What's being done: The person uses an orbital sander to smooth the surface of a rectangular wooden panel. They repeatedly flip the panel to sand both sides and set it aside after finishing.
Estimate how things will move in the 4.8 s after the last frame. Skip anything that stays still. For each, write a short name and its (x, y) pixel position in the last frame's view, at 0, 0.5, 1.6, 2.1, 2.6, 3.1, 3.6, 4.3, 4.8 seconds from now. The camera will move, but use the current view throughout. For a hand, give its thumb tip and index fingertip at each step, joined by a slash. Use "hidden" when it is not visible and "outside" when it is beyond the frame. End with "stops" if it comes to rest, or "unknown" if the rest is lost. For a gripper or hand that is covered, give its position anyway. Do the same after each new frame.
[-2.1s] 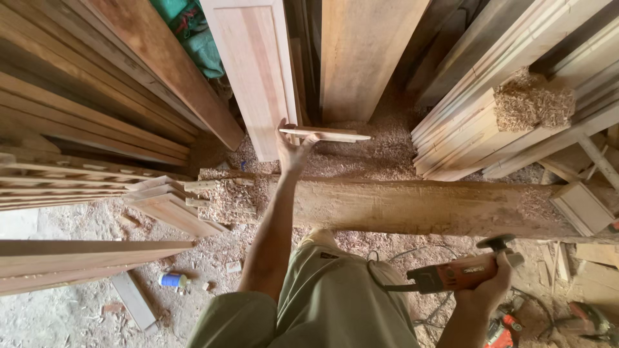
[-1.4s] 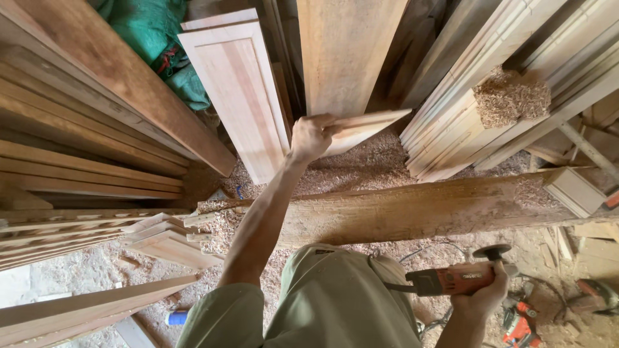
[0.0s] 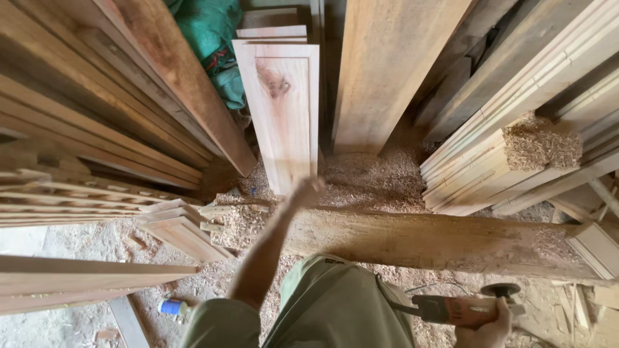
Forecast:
orange corded disc sander: (466, 309) (463, 338) (371, 335) outside outside outside outside outside outside
bevelled wooden panel with pink streak: (184, 240) (184, 240) (184, 240) (184, 240) (174, 250) (234, 271) (342, 280) (347, 236) (343, 233)
left hand: (319, 188)/(319, 184) (317, 255)/(313, 248) (218, 264)/(214, 259) (172, 239)/(165, 215) (175, 256)/(178, 237) (237, 294)/(248, 277) (256, 280)/(251, 272) (297, 273)/(293, 273) (287, 248)/(273, 255)
right hand: (503, 303)/(501, 297) (480, 319)/(475, 313) (390, 315)/(383, 313) outside outside outside outside outside outside

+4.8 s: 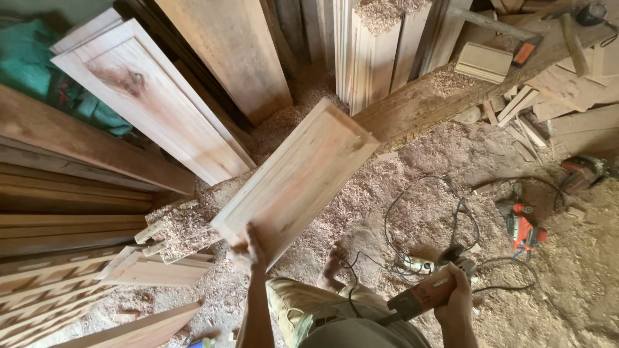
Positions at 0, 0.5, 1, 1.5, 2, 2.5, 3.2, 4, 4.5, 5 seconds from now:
orange corded disc sander: (430, 290) (433, 284) (417, 256) (353, 247) (303, 254) (279, 267) (259, 269) (376, 210) (372, 213) (317, 238)
bevelled wooden panel with pink streak: (295, 184) (295, 168) (294, 181) (294, 181) (294, 181) (303, 182) (303, 177) (291, 182) (296, 181) (301, 179)
left hand: (249, 225)/(244, 239) (233, 195)/(226, 210) (354, 256)/(356, 246) (334, 293)/(337, 277) (287, 283)/(283, 274) (246, 206)/(211, 192) (242, 208)/(216, 192) stops
right hand: (450, 267)/(449, 265) (455, 261)/(452, 258) (431, 233)/(428, 228) (361, 210)/(358, 223) (300, 224)/(314, 207) (266, 273)/(278, 245) (251, 278)/(250, 245) (367, 217)/(374, 193) (364, 220)/(371, 194) (313, 249)/(315, 218)

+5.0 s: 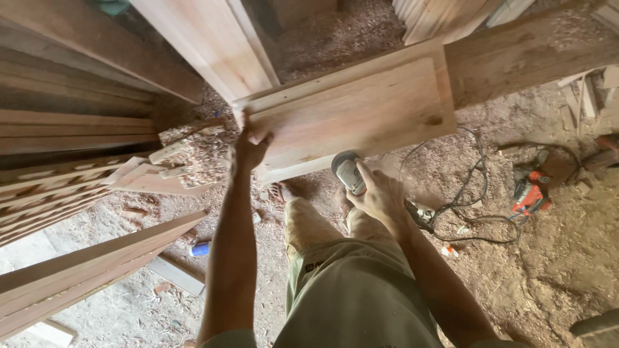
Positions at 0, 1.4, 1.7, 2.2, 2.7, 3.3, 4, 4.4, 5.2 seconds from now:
orange corded disc sander: (356, 181) (407, 200) (470, 190) (443, 197) (371, 207) (323, 200) (382, 183) (384, 190) (381, 188)
bevelled wooden panel with pink streak: (346, 110) (347, 131) (327, 102) (309, 88) (306, 81) (306, 80) (299, 86) stops
left hand: (272, 132)/(238, 107) (280, 197)/(254, 200) (341, 184)/(346, 192) (322, 181)/(325, 180) (303, 154)/(275, 125) (310, 147)/(278, 116) (313, 148)/(277, 117) (310, 147)/(278, 116) (308, 149)/(279, 116)
right hand: (349, 192)/(359, 159) (392, 200)/(410, 178) (450, 190)/(483, 171) (429, 200)/(451, 178) (362, 214)/(374, 188) (318, 211)/(322, 178) (372, 190)/(387, 163) (373, 196)/(389, 171) (371, 193)/(384, 169)

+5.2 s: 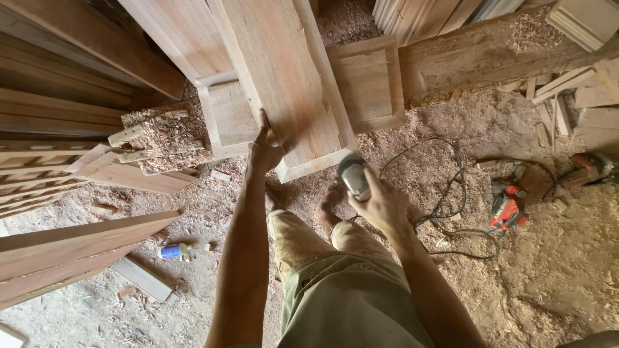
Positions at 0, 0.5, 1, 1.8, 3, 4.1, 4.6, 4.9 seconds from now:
orange corded disc sander: (360, 186) (373, 177) (343, 182) (299, 197) (295, 207) (396, 206) (474, 209) (419, 194)
bevelled wooden panel with pink streak: (282, 75) (282, 75) (284, 77) (294, 82) (292, 79) (300, 87) (327, 97) (324, 96)
left hand: (287, 144)/(259, 109) (286, 146)/(260, 109) (290, 144)/(257, 109) (296, 138)/(259, 105) (299, 139)/(261, 107) (315, 164)/(293, 151) (321, 139)/(328, 139) (258, 160)/(267, 162)
right hand: (350, 190)/(364, 165) (361, 183)/(378, 160) (334, 191)/(346, 159) (292, 207)/(298, 173) (290, 215)/(294, 182) (381, 212)/(400, 189) (459, 205)/(490, 191) (403, 193)/(427, 173)

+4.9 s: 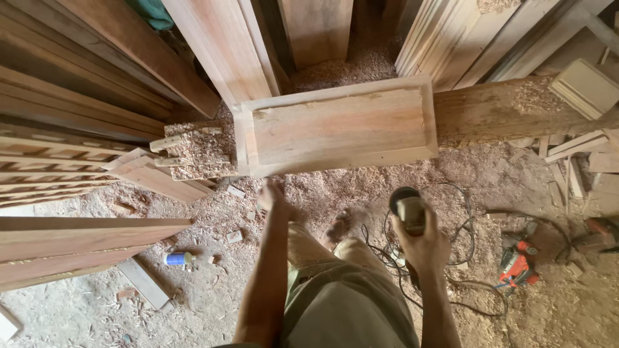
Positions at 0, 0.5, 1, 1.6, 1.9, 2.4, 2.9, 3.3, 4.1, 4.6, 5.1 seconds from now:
orange corded disc sander: (413, 223) (289, 199) (279, 191) (414, 180) (425, 179) (354, 181) (296, 188) (263, 199) (434, 211) (428, 210) (321, 205)
bevelled wooden panel with pink streak: (337, 126) (345, 126) (349, 124) (330, 129) (330, 128) (341, 124) (360, 123) (362, 121) (345, 140) (343, 82) (334, 93)
left hand: (269, 175)/(277, 178) (274, 140)/(248, 114) (279, 136)/(252, 112) (271, 137)/(244, 112) (271, 139)/(243, 113) (274, 137)/(247, 111) (283, 139)/(260, 112) (283, 136)/(259, 109) (315, 209)/(315, 218) (325, 159)/(280, 154) (323, 163)/(294, 116)
right hand: (398, 220)/(422, 205) (281, 208)/(293, 179) (273, 202)/(285, 170) (403, 186)/(423, 164) (414, 183)/(434, 163) (345, 193)/(360, 162) (290, 200)/(300, 169) (257, 207)/(265, 177) (420, 210)/(444, 196) (415, 208)/(438, 192) (314, 213)/(329, 185)

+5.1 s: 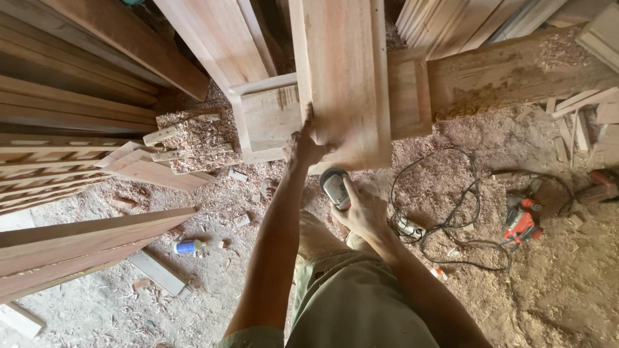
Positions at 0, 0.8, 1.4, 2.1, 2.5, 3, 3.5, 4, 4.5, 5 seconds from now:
orange corded disc sander: (340, 195) (384, 186) (334, 189) (350, 189) (415, 191) (398, 181) (488, 227) (499, 219) (491, 202) (468, 205)
bevelled wooden panel with pink streak: (341, 72) (342, 78) (347, 76) (345, 78) (343, 70) (340, 65) (349, 114) (329, 122) (364, 110) (351, 78)
left hand: (338, 150)/(303, 103) (341, 144)/(307, 98) (339, 142)/(309, 103) (340, 142)/(312, 103) (338, 141)/(310, 100) (337, 140)/(310, 99) (371, 176)/(369, 175) (313, 153)/(318, 161) (365, 130)/(355, 130) (338, 161)/(308, 157)
right hand: (333, 204)/(347, 174) (372, 192)/(391, 168) (327, 201)/(339, 169) (343, 195)/(357, 172) (399, 197)/(423, 176) (388, 187)/(411, 169) (475, 223)/(506, 216) (485, 212)/(515, 203) (478, 199)/(507, 188) (455, 206)/(478, 188)

